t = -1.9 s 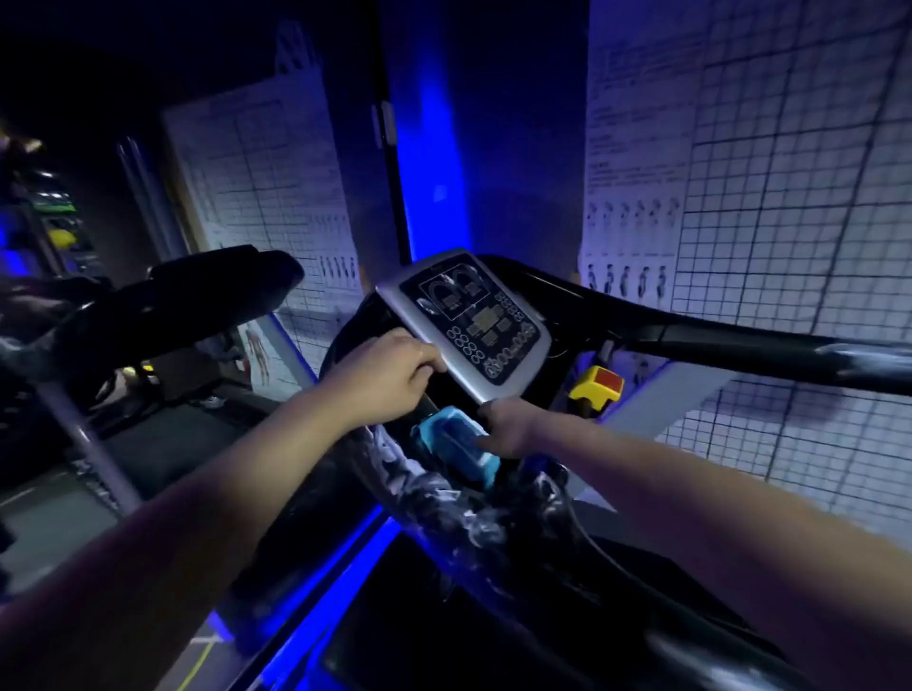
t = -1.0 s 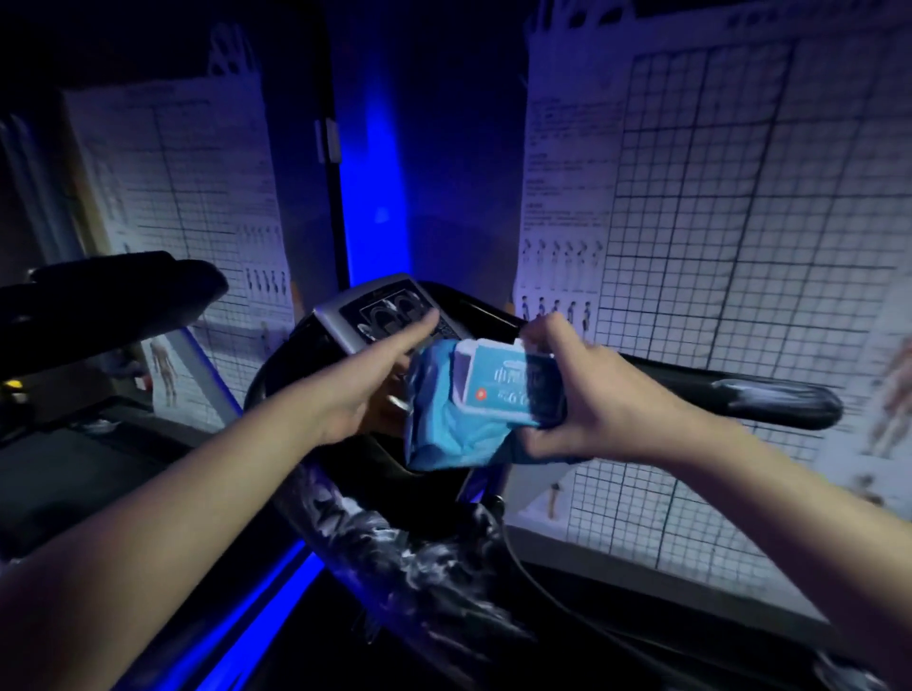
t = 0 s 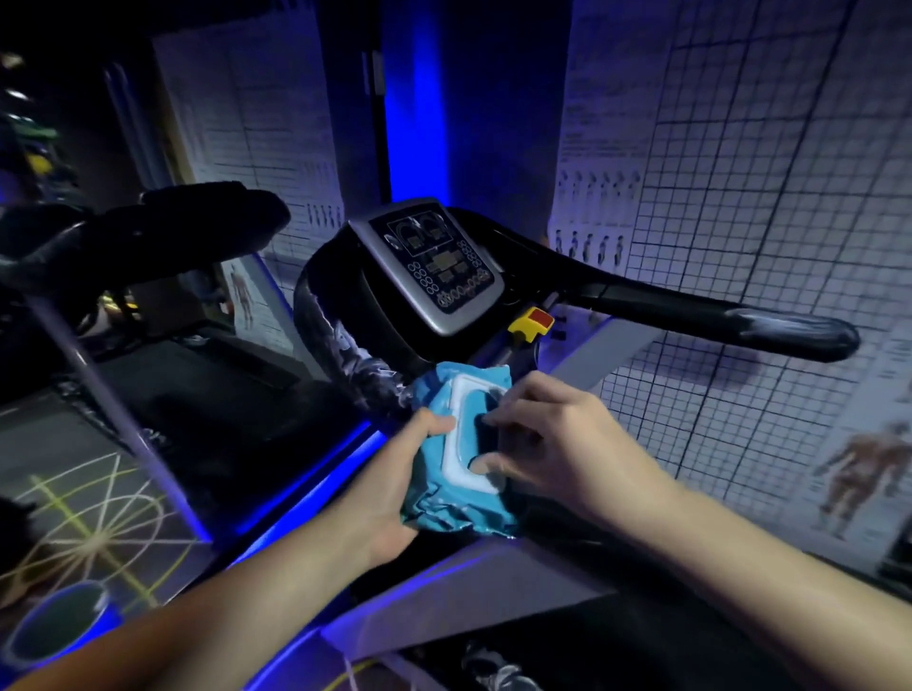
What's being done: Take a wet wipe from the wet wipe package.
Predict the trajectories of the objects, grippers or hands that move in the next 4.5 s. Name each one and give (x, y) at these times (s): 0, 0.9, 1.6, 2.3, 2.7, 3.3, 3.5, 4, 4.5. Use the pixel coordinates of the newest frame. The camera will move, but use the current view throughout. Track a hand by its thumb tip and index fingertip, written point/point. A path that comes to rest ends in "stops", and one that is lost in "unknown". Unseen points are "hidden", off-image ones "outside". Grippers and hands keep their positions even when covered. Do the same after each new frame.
teal wet wipe package: (465, 449) (331, 453) (356, 470) (418, 499) (389, 514) (367, 522) (361, 524) (341, 529) (354, 520)
white wet wipe: hidden hidden hidden (415, 441) (382, 480) hidden hidden hidden (345, 497)
left hand: (458, 429)/(486, 430) (251, 422)/(278, 428) (282, 454)/(320, 444) (394, 496)/(404, 468) (371, 491)/(386, 463) (330, 455)/(340, 461) (329, 457)/(334, 459) (330, 476)/(331, 461) (348, 475)/(328, 461)
right hand: (471, 463)/(482, 424) (243, 417)/(259, 421) (260, 465)/(275, 409) (430, 418)/(427, 427) (396, 435)/(392, 445) (327, 490)/(320, 485) (323, 503)/(323, 498) (323, 518)/(335, 513) (371, 482)/(362, 517)

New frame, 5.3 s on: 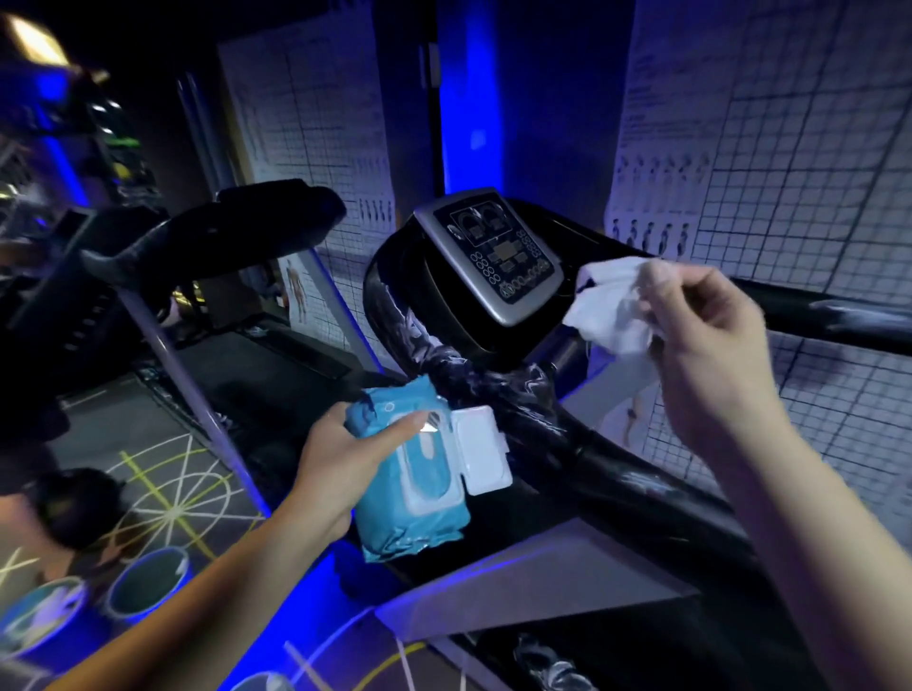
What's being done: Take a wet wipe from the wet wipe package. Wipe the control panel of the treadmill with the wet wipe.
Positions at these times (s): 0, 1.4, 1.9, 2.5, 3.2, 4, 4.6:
teal wet wipe package: (410, 467) (459, 319) stops
white wet wipe: (613, 305) (488, 324) (432, 249) (376, 290) (377, 297) (379, 312) (383, 311)
left hand: (423, 418)/(402, 418) (358, 224)/(373, 224) (342, 267)/(358, 249) (344, 295)/(369, 268) (343, 294)/(364, 264) (333, 275)/(343, 260) (368, 259)/(382, 250)
right hand: (655, 263)/(649, 282) (497, 291)/(495, 297) (430, 216)/(427, 221) (353, 312)/(371, 289) (345, 317)/(362, 283) (349, 334)/(364, 301) (358, 325)/(371, 295)

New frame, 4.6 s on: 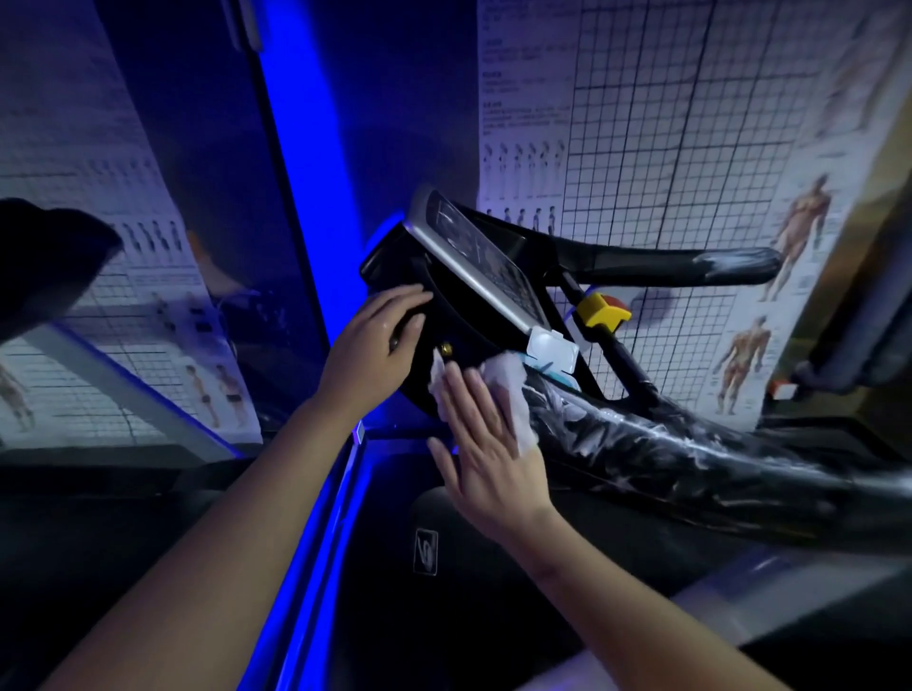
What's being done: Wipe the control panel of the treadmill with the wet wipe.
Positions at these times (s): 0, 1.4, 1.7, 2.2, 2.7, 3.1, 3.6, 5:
white wet wipe: (487, 395) (527, 396) (519, 387) (529, 389) (536, 384) (553, 376) (568, 370) (592, 425)
left hand: (415, 317)/(428, 294) (442, 310)/(455, 311) (438, 310)/(454, 311) (439, 309)/(453, 310) (438, 309)/(453, 312) (437, 309)/(453, 311) (491, 332)/(485, 345) (487, 334)/(485, 349)
right hand: (439, 433)/(454, 376) (470, 449)/(502, 393) (467, 440)/(493, 391) (480, 441)/(515, 396) (492, 429)/(532, 381) (501, 421)/(542, 385) (513, 422)/(553, 374) (546, 516)/(572, 442)

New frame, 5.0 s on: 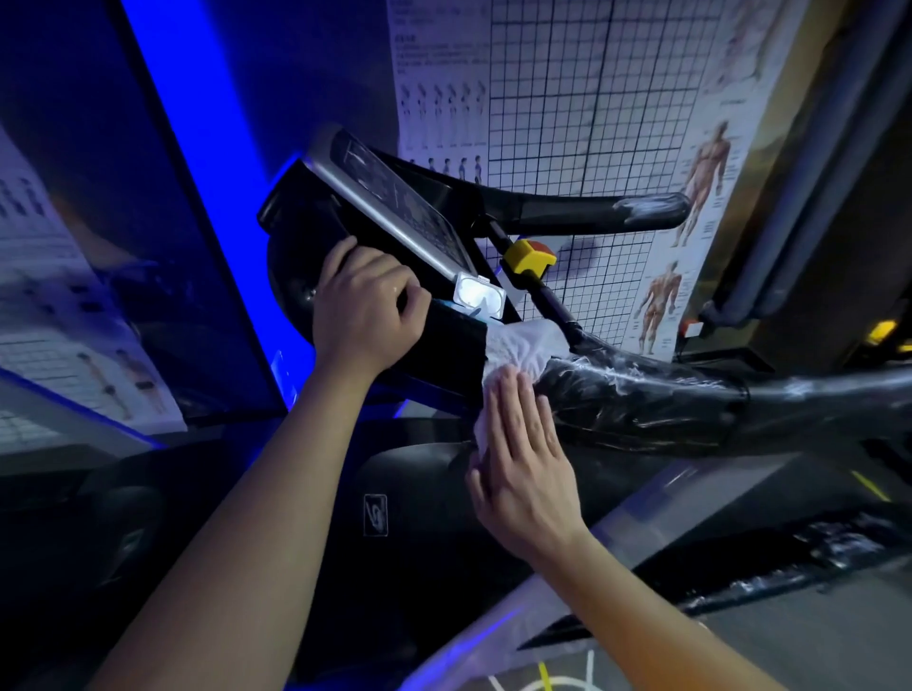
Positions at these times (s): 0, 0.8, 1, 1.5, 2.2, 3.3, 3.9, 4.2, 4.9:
white wet wipe: (519, 363) (531, 357) (535, 361) (536, 354) (487, 360) (526, 347) (460, 316) (552, 388) (534, 423)
right hand: (478, 459)/(499, 382) (440, 305)/(485, 289) (453, 341)/(491, 294) (472, 353)/(493, 313) (485, 334)/(485, 328) (528, 372)/(520, 339) (442, 327)/(429, 296) (586, 406)/(557, 373) (539, 443)/(513, 413)

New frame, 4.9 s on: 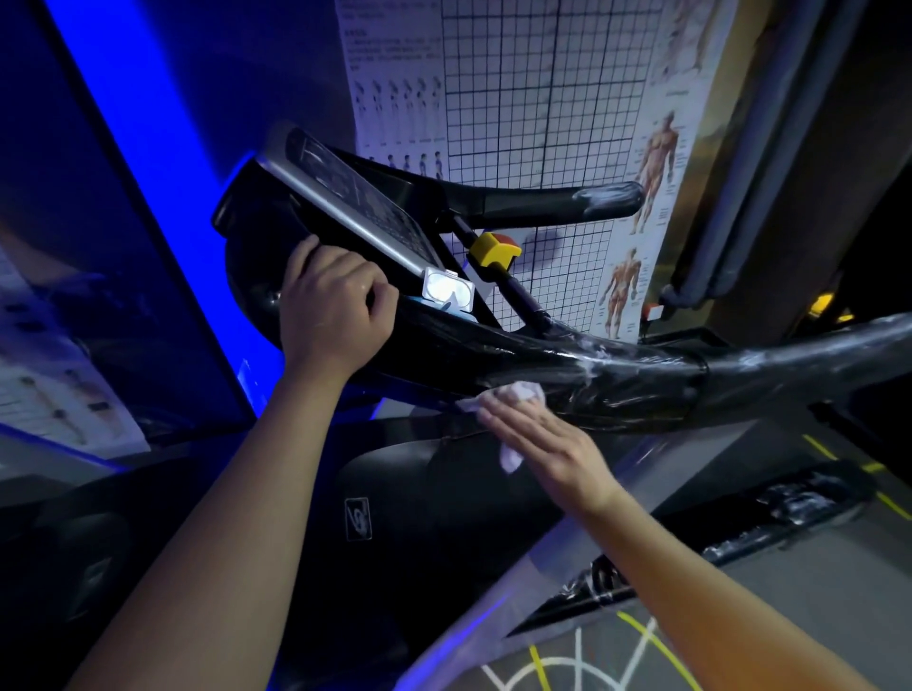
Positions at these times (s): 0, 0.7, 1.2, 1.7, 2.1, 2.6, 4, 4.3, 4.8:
white wet wipe: (510, 410) (549, 406) (487, 363) (553, 381) (510, 371) (468, 404) (592, 346) (507, 333) (617, 338)
left hand: (371, 275)/(372, 291) (370, 274)/(372, 290) (370, 273)/(372, 289) (371, 275)/(373, 291) (371, 274)/(374, 291) (370, 275)/(374, 292) (369, 271)/(373, 289) (384, 275)/(375, 295) (423, 296)/(419, 313)
right hand: (516, 429)/(489, 402) (537, 434)/(510, 408) (462, 392)/(438, 363) (567, 362)/(553, 353) (499, 397)/(491, 360) (473, 430)/(462, 413) (601, 353)/(593, 354) (509, 350)/(496, 339) (627, 367)/(608, 351)

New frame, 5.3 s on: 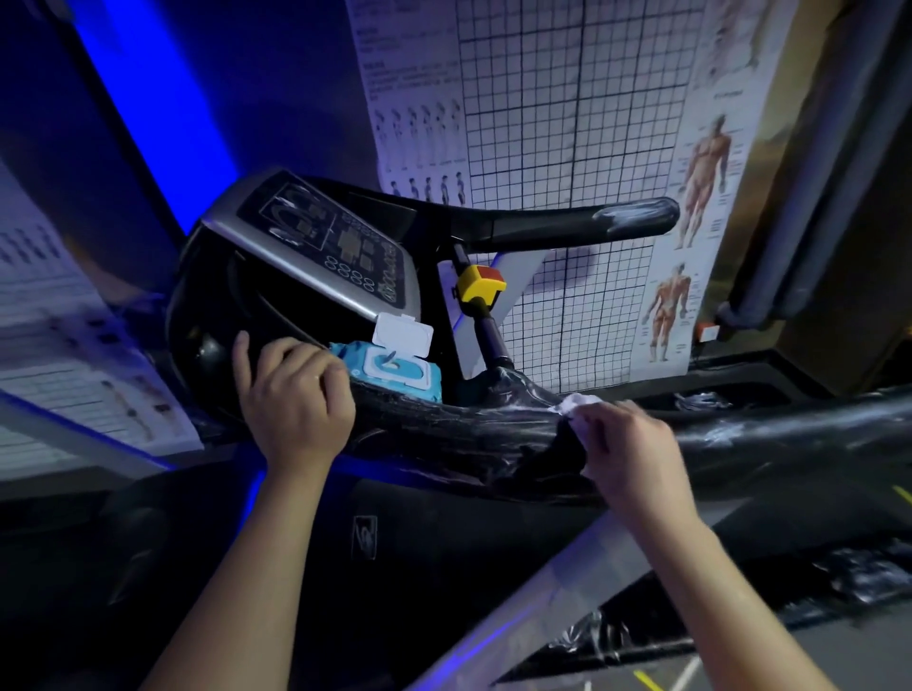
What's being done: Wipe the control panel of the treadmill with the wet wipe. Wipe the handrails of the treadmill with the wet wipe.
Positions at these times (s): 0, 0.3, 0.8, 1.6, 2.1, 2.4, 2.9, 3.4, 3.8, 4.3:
teal wet wipe package: (390, 370) (390, 370) (390, 370) (390, 370) (390, 370) (390, 370) (390, 370) (400, 375) (400, 368) (404, 275)
white wet wipe: (579, 412) (469, 397) (534, 384) (534, 386) (534, 387) (579, 477) (564, 575) hidden hidden hidden
left hand: (324, 361)/(336, 375) (323, 357)/(330, 374) (324, 361)/(336, 376) (324, 361)/(336, 374) (323, 361)/(335, 374) (325, 362)/(333, 374) (361, 331)/(352, 337) (380, 383)/(347, 355) (410, 366)/(370, 336) (372, 234)/(349, 225)
right hand: (585, 424)/(578, 425) (470, 414)/(458, 409) (522, 406)/(522, 399) (513, 381)/(500, 372) (547, 392)/(544, 398) (563, 409)/(554, 413) (543, 443)/(551, 461) (476, 377)/(480, 376) (486, 333)/(489, 343) (426, 291)/(434, 291)

